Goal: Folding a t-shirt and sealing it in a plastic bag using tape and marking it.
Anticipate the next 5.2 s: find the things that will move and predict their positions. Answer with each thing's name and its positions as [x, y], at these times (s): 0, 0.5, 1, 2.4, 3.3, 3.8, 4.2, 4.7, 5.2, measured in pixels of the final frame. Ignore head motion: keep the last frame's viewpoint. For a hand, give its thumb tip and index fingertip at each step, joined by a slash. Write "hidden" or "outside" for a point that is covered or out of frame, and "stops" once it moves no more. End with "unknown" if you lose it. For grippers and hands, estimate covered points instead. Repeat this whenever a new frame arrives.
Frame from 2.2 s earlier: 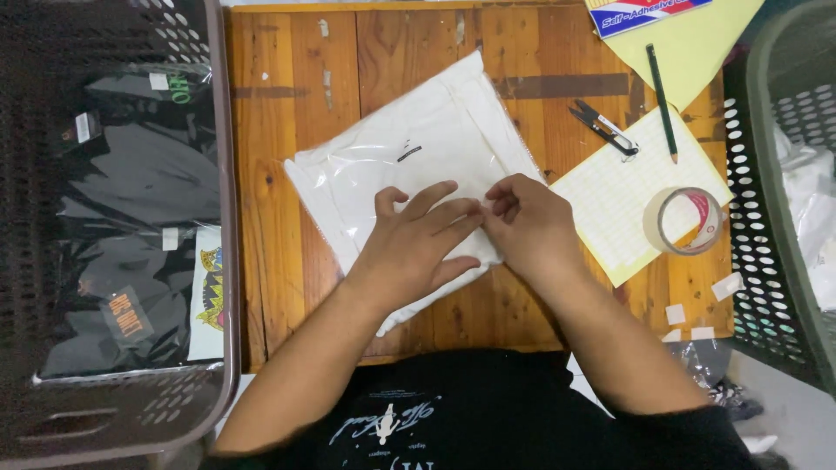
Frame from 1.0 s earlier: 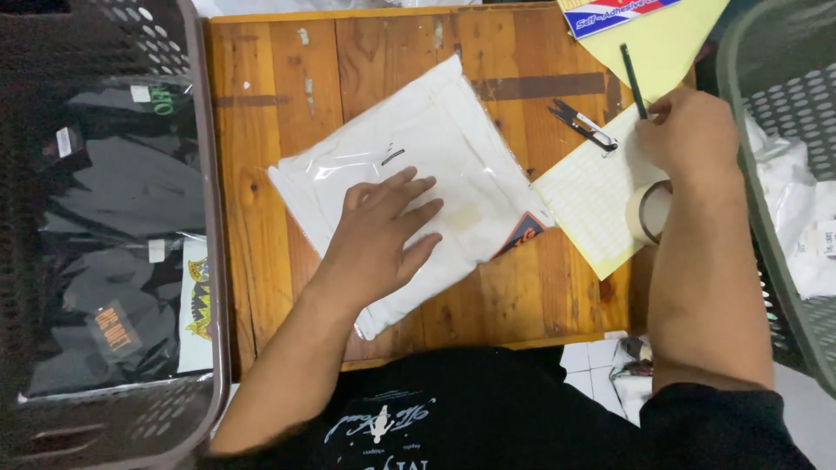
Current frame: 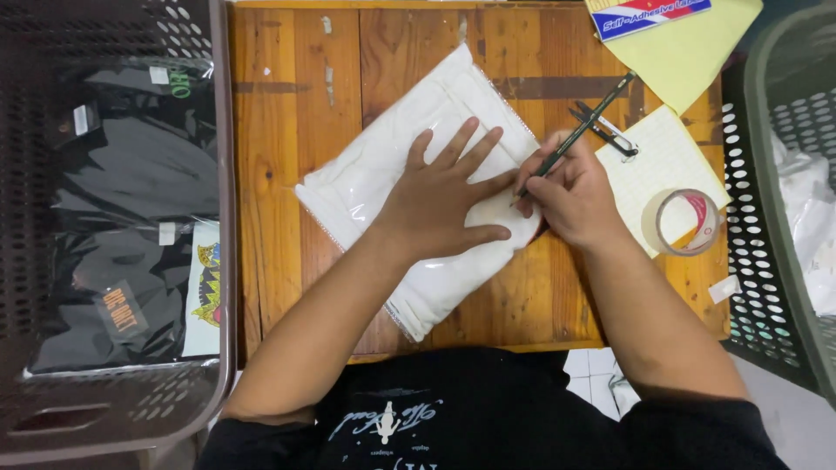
dark green pencil: [575, 137] [579, 129] [576, 128] [752, 120] [572, 152] [641, 128] [575, 144] [559, 166] [566, 175]
left hand: [515, 234]/[513, 176] [509, 233]/[516, 168] [505, 234]/[512, 173] [425, 122]/[434, 98] [478, 231]/[498, 198] [475, 217]/[499, 196] [480, 221]/[501, 194] [481, 220]/[498, 198] [481, 221]/[496, 199]
right hand: [526, 183]/[540, 151] [546, 157]/[553, 129] [539, 162]/[546, 134] [726, 116]/[713, 116] [516, 193]/[509, 194] [570, 159]/[557, 157] [515, 187]/[506, 186] [502, 201]/[499, 200] [505, 203]/[499, 199]

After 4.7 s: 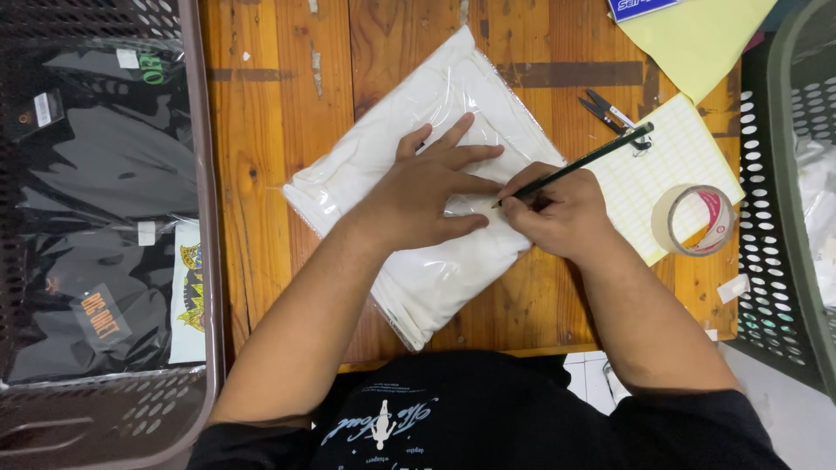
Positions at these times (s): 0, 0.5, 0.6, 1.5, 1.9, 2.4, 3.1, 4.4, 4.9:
dark green pencil: [573, 167] [582, 177] [580, 168] [568, 176] [568, 179] [556, 181] [559, 179] [568, 179] [593, 179]

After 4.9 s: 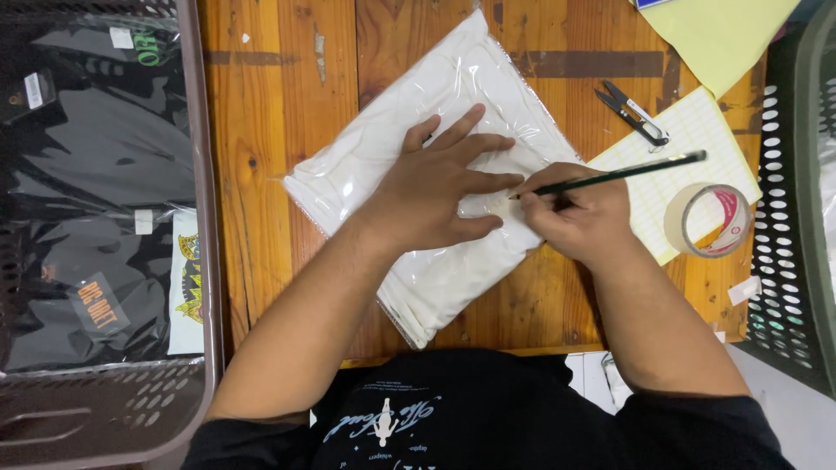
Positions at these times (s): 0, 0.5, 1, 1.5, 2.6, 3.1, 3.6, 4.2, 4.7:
dark green pencil: [607, 176] [594, 175] [584, 172] [586, 172] [589, 166] [589, 167] [657, 175] [595, 198] [587, 192]
right hand: [529, 194]/[521, 194] [521, 194]/[513, 192] [522, 198]/[514, 194] [522, 197]/[513, 197] [522, 193]/[514, 189] [524, 195]/[517, 193] [558, 194]/[552, 191] [518, 210]/[515, 206] [520, 212]/[511, 210]

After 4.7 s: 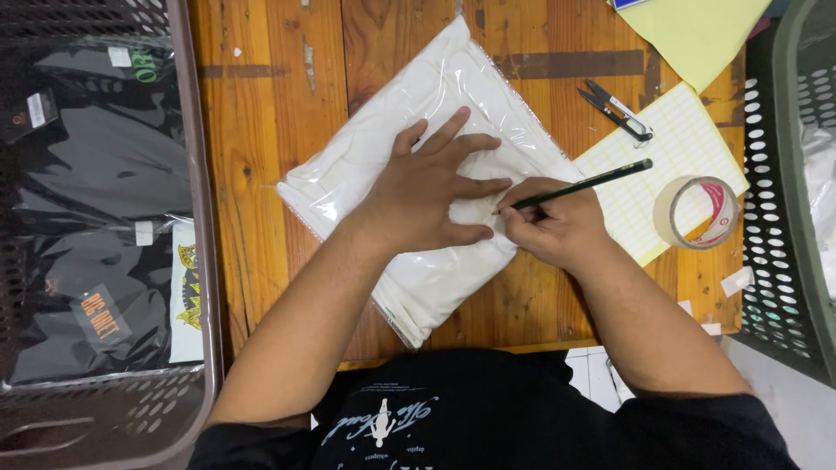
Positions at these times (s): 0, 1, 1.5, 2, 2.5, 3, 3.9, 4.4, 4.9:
dark green pencil: [573, 188] [591, 187] [577, 185] [606, 176] [581, 174] [577, 174] [585, 172] [593, 171] [583, 172]
right hand: [509, 210]/[500, 208] [516, 202]/[513, 200] [511, 205]/[506, 203] [530, 195]/[523, 193] [513, 201]/[507, 197] [511, 201]/[506, 196] [517, 197]/[511, 192] stops

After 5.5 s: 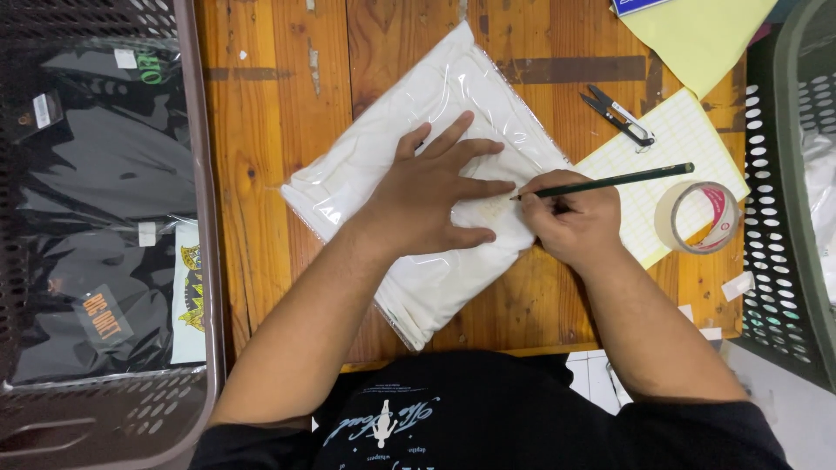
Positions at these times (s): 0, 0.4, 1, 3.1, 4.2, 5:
cream-white t-shirt with red print in a sealed plastic bag: [434, 187] [434, 187] [434, 187] [111, 207] [207, 281] [207, 281]
dark green pencil: [602, 183] [590, 184] [597, 179] hidden [627, 90] [627, 90]
left hand: [490, 240]/[511, 191] [491, 238]/[510, 193] [490, 240]/[510, 194] [106, 417]/[99, 368] [344, 414]/[337, 364] [652, 388]/[662, 371]
right hand: [530, 194]/[525, 191] [523, 196]/[518, 193] [534, 200]/[523, 198] [227, 51]/[238, 34] [285, 338]/[276, 319] [813, 258]/[784, 222]

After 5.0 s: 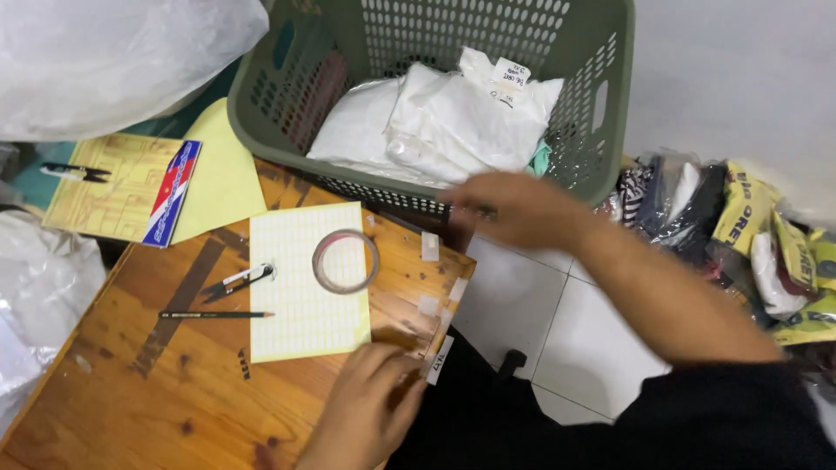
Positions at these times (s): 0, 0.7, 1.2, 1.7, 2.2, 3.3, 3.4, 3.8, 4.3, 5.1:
white 3XL t-shirt in a clear plastic bag: [503, 115] [646, 107] [643, 78] outside [249, 223] [198, 303] [209, 303] [206, 302] [203, 292] [257, 276]
small handwritten paper label with tape: [511, 74] [511, 74] [457, 95] [407, 115] [358, 134] [298, 225] [302, 225] [297, 240] [299, 253] [404, 260]
left hand: [424, 382]/[422, 363] [534, 307]/[547, 296] [525, 285]/[538, 277] [419, 160]/[469, 156] [182, 255]/[226, 216] [70, 297]/[66, 274] outside [258, 252]/[283, 209] [309, 281]/[290, 207] [321, 286]/[300, 205]
right hand: [455, 219]/[435, 203] [607, 191]/[629, 166] [656, 109]/[661, 124] [591, 116]/[597, 153] [362, 307]/[357, 269] [285, 232]/[295, 219] [292, 231]/[296, 222] [312, 248]/[311, 238] [310, 252]/[318, 241] [378, 261]/[381, 252]

